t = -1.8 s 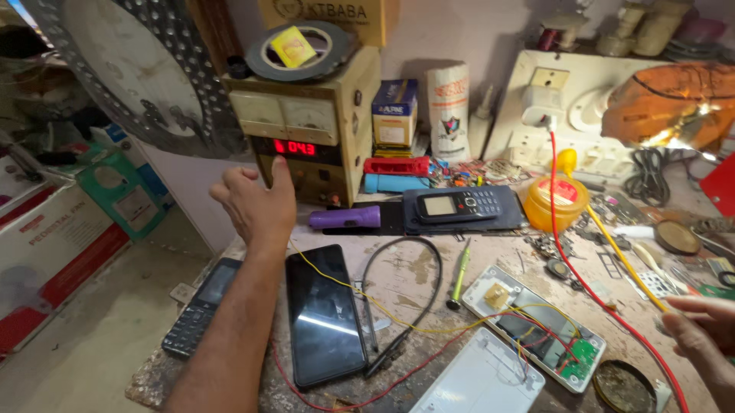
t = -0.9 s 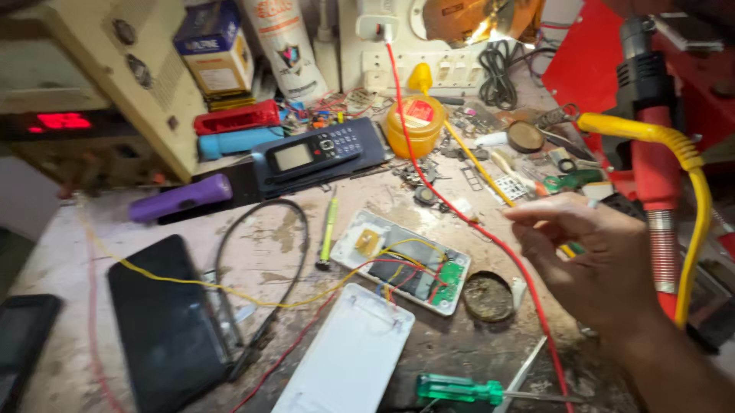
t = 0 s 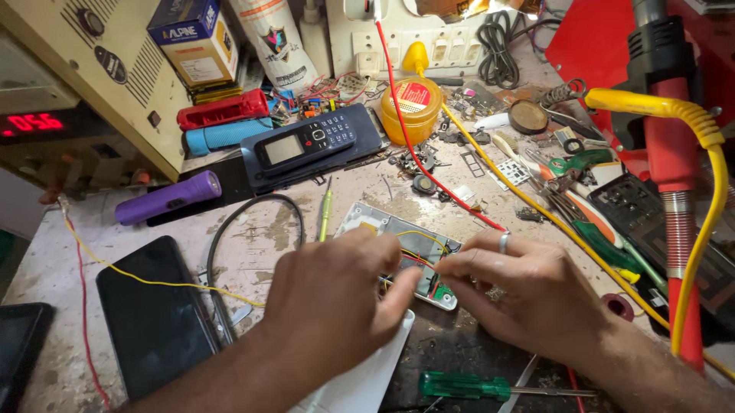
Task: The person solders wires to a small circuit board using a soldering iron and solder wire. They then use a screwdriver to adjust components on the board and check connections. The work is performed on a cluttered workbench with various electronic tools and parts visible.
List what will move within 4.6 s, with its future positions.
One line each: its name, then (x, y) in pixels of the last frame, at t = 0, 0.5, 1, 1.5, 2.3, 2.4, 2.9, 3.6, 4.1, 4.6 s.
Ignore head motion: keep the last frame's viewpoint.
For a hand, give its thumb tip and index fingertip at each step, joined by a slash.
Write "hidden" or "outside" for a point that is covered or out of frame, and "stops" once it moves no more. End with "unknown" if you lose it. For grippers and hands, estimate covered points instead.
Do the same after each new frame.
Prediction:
thin yellow wire: (212, 289) (214, 290) (216, 289) (212, 287) (203, 284) (198, 284) (182, 281) (183, 282) (198, 285) (192, 284)
thin red wire: (419, 259) (429, 269) (436, 272) (443, 273) (435, 285) (437, 287) (79, 293) (81, 294) (80, 296) (80, 305)
left hand: (412, 276)/(386, 268) (431, 291)/(420, 289) (432, 279)/(423, 280) (439, 278)/(440, 276) (440, 237)/(443, 239) (437, 241)/(440, 242) (453, 248)/(451, 241) (452, 235)/(459, 228) (439, 247)/(445, 247) (454, 254)/(453, 248)
right hand: (452, 286)/(446, 270) (480, 278)/(474, 259) (452, 333)/(457, 288) (465, 319)/(464, 296) (490, 298)/(480, 274) (486, 298)/(478, 274) (479, 296)/(481, 278) (491, 302)/(490, 279) stops

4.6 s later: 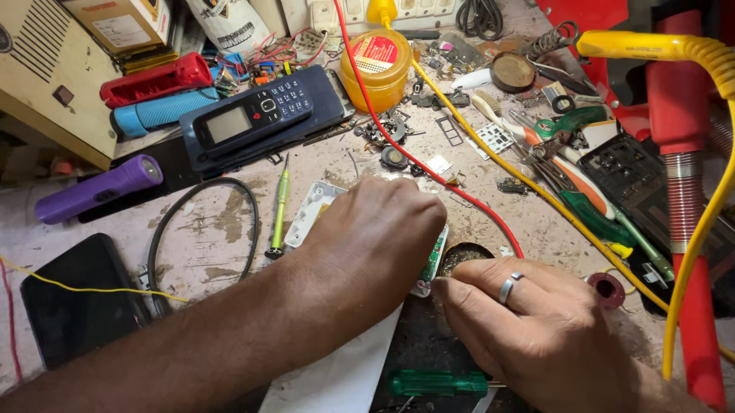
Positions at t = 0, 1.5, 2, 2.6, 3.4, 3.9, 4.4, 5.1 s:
thin yellow wire: (126, 290) (117, 286) (124, 283) (94, 297) (90, 301) (97, 296) (94, 292) (108, 291)
thin red wire: (11, 315) (5, 323) (422, 265) (403, 273) (401, 274) (404, 271) (403, 280) (404, 271)
left hand: (411, 250)/(411, 242) (417, 229)/(405, 226) (408, 230)/(400, 234) (387, 238)/(380, 244) (384, 246)/(375, 239) (385, 239)/(380, 231) (381, 236)/(376, 232) (387, 236)/(384, 225)
right hand: (448, 306)/(450, 284) (452, 267)/(450, 248) (448, 281)/(445, 261) (429, 282)/(421, 269) (427, 280)/(419, 268) (431, 279)/(420, 267) (429, 292)/(419, 276) (426, 284)/(414, 256)

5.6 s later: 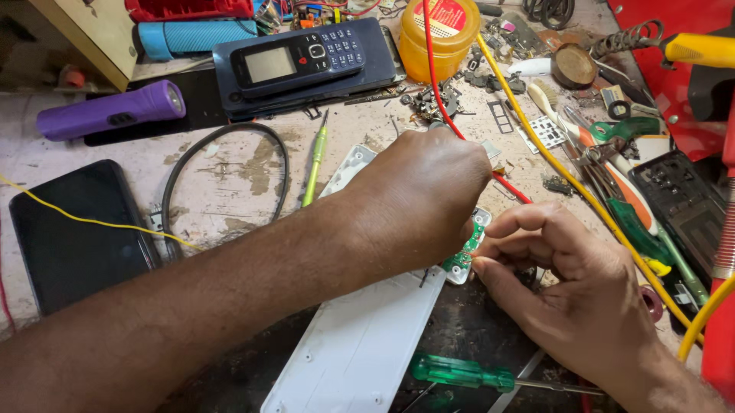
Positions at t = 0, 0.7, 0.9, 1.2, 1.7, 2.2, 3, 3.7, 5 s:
thin yellow wire: (126, 226) (131, 226) (130, 226) (131, 225) (132, 222) (139, 215) (170, 210) (149, 218) (152, 223)
thin red wire: (469, 255) (469, 255) (469, 256) (472, 256) (475, 261) (480, 253) (477, 252) (474, 251) (483, 247)
left hand: (457, 219)/(456, 202) (457, 215)/(457, 200) (454, 215)/(454, 203) (455, 214)/(452, 209) (453, 225)/(460, 207) (451, 215)/(458, 206) (460, 250)/(476, 239) (458, 211)/(453, 217) (467, 223)/(466, 222)
right hand: (484, 272)/(495, 233) (484, 269)/(496, 232) (484, 270)/(496, 232) (487, 271)/(500, 231) (494, 266)/(507, 229) (498, 263)/(506, 228) (506, 240)/(505, 220) (504, 267)/(503, 245) (510, 260)/(502, 240)

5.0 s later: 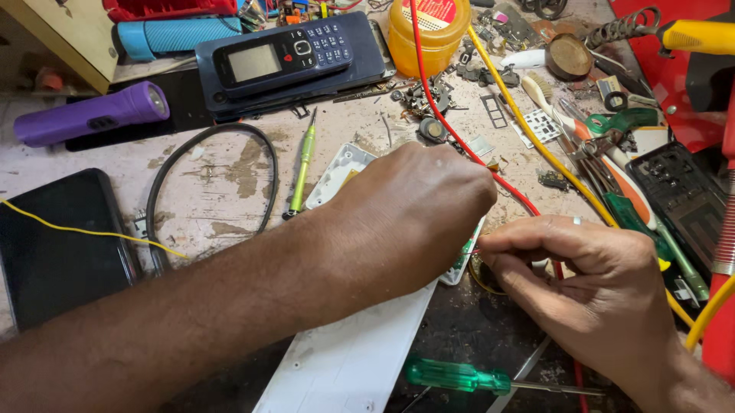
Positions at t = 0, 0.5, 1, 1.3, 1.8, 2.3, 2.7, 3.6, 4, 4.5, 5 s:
thin yellow wire: (121, 235) (108, 239) (111, 240) (110, 241) (99, 242) (27, 239) outside (50, 237) (100, 230) (124, 230) (133, 228)
thin red wire: (473, 250) (460, 254) hidden hidden hidden outside outside outside (481, 242) (496, 251) (489, 237)
left hand: (456, 225)/(454, 224) (446, 236)/(448, 222) (452, 237)/(456, 218) (455, 236)/(454, 221) (473, 238)/(451, 225) (474, 242)/(449, 229) (461, 253)/(452, 242) (485, 225)/(487, 210) (503, 225)/(497, 216) (508, 226)/(511, 209) (490, 220)/(476, 212)
right hand: (501, 262)/(493, 242) (478, 268)/(480, 249) (470, 268)/(481, 244) (470, 267)/(478, 241) (467, 267)/(474, 231) (473, 274)/(482, 231) (472, 265)/(477, 244) (517, 264)/(515, 224) (518, 249)/(508, 225) (525, 246)/(521, 231) (519, 265)/(514, 252)

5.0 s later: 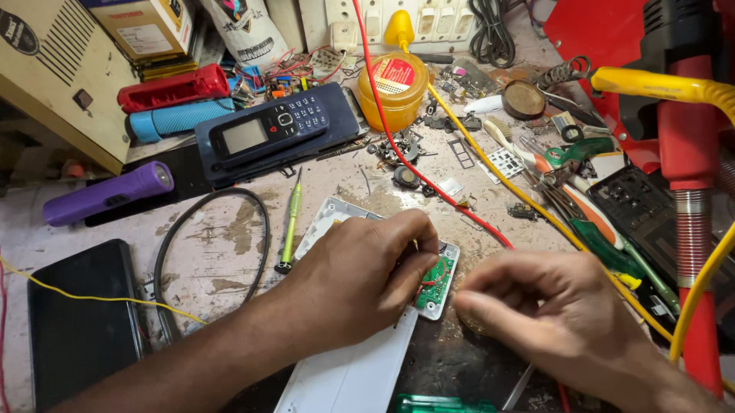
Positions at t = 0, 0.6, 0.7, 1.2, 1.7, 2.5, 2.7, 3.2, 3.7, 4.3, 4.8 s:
yellow soldering iron: (637, 83) (637, 83) (637, 83) (649, 64) (679, 98) (636, 294) (625, 303) (602, 308) (598, 308) (609, 298) (644, 233)
thin yellow wire: (138, 301) (143, 307) (138, 309) (165, 310) (223, 288) (239, 271) (236, 270) (242, 275) (242, 276) (240, 275) (248, 283)
thin red wire: (434, 279) (434, 286) (434, 288) (3, 325) (315, 303) (319, 263) (317, 267) (315, 270) (314, 272) (313, 273) (321, 277)
left hand: (433, 264)/(422, 257) (430, 276)/(424, 268) (428, 277)/(423, 270) (441, 268)/(433, 261) (451, 265)/(442, 259) (440, 251)/(429, 243) (438, 249)/(430, 243) (432, 253)/(430, 247) (431, 250)/(430, 249) (433, 249)/(432, 247) (444, 247)/(443, 246)
right hand: (472, 299)/(468, 287) (606, 190)/(671, 144) (615, 183)/(701, 131) (609, 103)/(660, 60) (634, 123)/(643, 109) (606, 276)/(603, 282) (606, 283)/(602, 291) (604, 287)/(601, 301) (605, 286)/(601, 303) (608, 271)/(600, 289) (653, 202)/(645, 213)

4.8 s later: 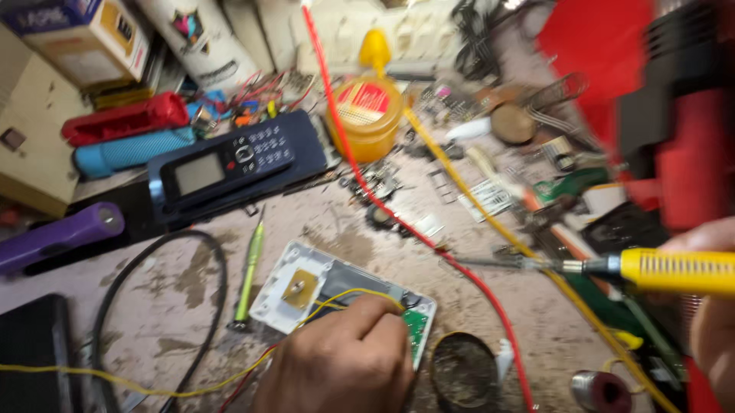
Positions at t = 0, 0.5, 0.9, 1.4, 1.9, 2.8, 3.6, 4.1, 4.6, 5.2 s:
yellow soldering iron: (645, 268) outside (636, 93) (630, 108) stops
thin yellow wire: (155, 392) outside outside outside outside stops
thin red wire: (241, 388) outside outside outside outside outside outside outside outside outside
left hand: (399, 337)/(397, 337) (392, 383)/(378, 378) outside/(358, 394) outside outside outside outside outside outside outside
right hand: (655, 245)/(646, 254) outside (617, 144)/(686, 94) outside outside outside outside outside outside outside

